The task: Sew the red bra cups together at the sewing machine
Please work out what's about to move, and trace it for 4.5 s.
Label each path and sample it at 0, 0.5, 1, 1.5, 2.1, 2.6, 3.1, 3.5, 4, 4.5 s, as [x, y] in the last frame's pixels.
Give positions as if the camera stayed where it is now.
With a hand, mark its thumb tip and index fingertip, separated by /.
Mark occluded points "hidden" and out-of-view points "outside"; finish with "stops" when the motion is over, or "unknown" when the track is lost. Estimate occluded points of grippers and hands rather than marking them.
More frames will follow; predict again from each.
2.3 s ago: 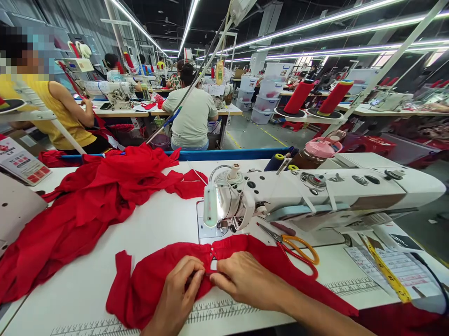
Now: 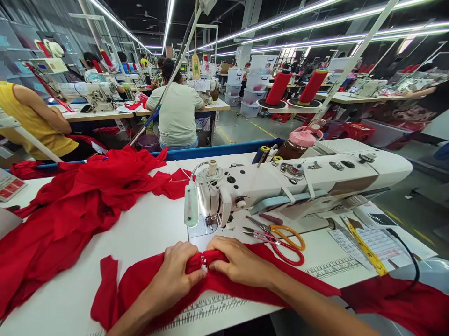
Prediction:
left hand: [205, 267]/[197, 269] [196, 262]/[197, 259] [197, 270]/[205, 265] [197, 271]/[200, 248] [191, 269]/[209, 256] [199, 273]/[198, 246] [198, 274]/[196, 244] stops
right hand: [213, 266]/[214, 262] [208, 263]/[205, 252] [212, 263]/[206, 248] [213, 278]/[210, 242] [213, 277]/[209, 246] [214, 276]/[211, 255] [214, 276]/[212, 255] [214, 275]/[211, 256] [214, 280]/[211, 256] [214, 279]/[212, 256]

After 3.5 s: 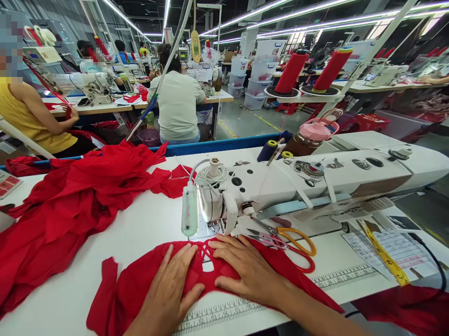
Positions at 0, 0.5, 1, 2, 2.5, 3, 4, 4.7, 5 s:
left hand: [199, 281]/[196, 248] [197, 282]/[196, 249] [198, 282]/[195, 248] [194, 285]/[196, 279] [193, 285]/[198, 277] [195, 286]/[196, 256] [207, 295]/[214, 278] [225, 317]/[221, 284] [224, 315]/[221, 287]
right hand: [215, 284]/[213, 262] [215, 289]/[212, 261] [215, 288]/[213, 261] [215, 289]/[213, 260] [215, 288]/[213, 260] [216, 293]/[212, 261] [220, 264]/[214, 256] [215, 244]/[212, 247] [207, 261]/[207, 241]

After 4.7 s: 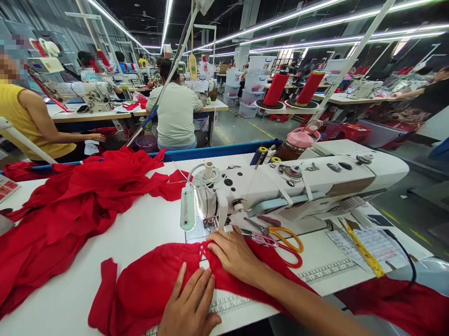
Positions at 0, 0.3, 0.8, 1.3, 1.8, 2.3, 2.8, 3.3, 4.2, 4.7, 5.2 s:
left hand: [220, 309]/[216, 279] [219, 307]/[217, 282] [200, 283]/[209, 274] [200, 276]/[198, 256] [200, 276]/[197, 252] [198, 281]/[197, 252] [198, 280]/[197, 253] [195, 276]/[208, 260] [195, 277]/[207, 261] [194, 277]/[207, 259] [196, 278]/[199, 257]
right hand: [211, 243]/[208, 246] [204, 259]/[204, 240] [215, 259]/[206, 256] [209, 281]/[207, 252] [210, 285]/[208, 251] [211, 286]/[209, 252] [211, 287]/[207, 251] [211, 287]/[207, 249] [212, 283]/[205, 259] [213, 281]/[205, 255] [213, 283]/[207, 248]

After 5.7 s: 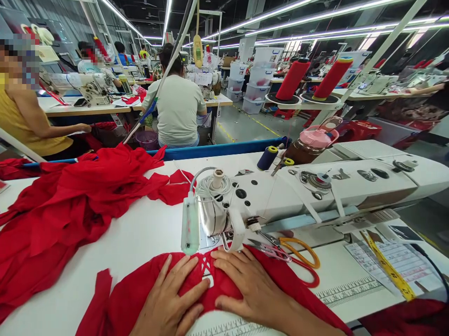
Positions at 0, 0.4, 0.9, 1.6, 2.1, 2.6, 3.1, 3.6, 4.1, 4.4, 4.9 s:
left hand: [194, 297]/[208, 280] [194, 297]/[207, 278] [194, 298]/[206, 279] [191, 292]/[211, 272] [194, 297]/[207, 274] [195, 297]/[210, 281] [213, 303]/[210, 273] [208, 310]/[208, 277] [202, 307]/[209, 280] [207, 313]/[216, 284] [207, 315]/[215, 285]
right hand: [217, 305]/[212, 266] [218, 305]/[212, 265] [217, 305]/[212, 264] [212, 299]/[209, 259] [214, 300]/[211, 259] [220, 283]/[213, 264] [217, 270]/[205, 265] [221, 276]/[210, 271] [214, 295]/[209, 270] [216, 290]/[208, 270] [208, 263]/[212, 268]

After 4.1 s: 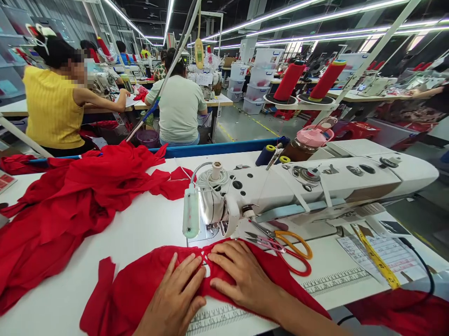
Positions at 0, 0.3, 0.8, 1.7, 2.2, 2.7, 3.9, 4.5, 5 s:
left hand: [202, 292]/[208, 268] [205, 297]/[214, 271] [205, 299]/[214, 272] [193, 282]/[196, 255] [194, 282]/[194, 254] [195, 285]/[193, 254] [194, 284]/[194, 255] [210, 322]/[204, 293] unknown
right hand: [212, 281]/[208, 259] [214, 277]/[208, 258] [207, 252]/[211, 257] [211, 288]/[208, 245] [212, 289]/[208, 246] [212, 292]/[207, 248] [212, 294]/[207, 249] [213, 271]/[201, 271] [208, 270]/[196, 271]

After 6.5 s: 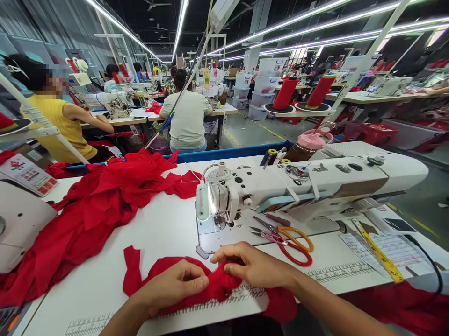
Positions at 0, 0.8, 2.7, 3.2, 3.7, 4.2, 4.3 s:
red bra cups with crisscross centre: [214, 282] [215, 268] [160, 244] [163, 253] [160, 256] stops
maroon-handled awl: [279, 220] [279, 220] hidden hidden [200, 262] [196, 263] [197, 264]
left hand: [211, 280]/[200, 292] [218, 274]/[216, 272] [177, 251]/[173, 245] [186, 257]/[188, 252] [177, 264]/[183, 262] [174, 262]/[181, 261] [174, 262]/[181, 262]
right hand: [228, 270]/[212, 264] [224, 246]/[211, 246] [270, 222]/[263, 222] [289, 229]/[271, 218] [211, 272]/[200, 261] stops

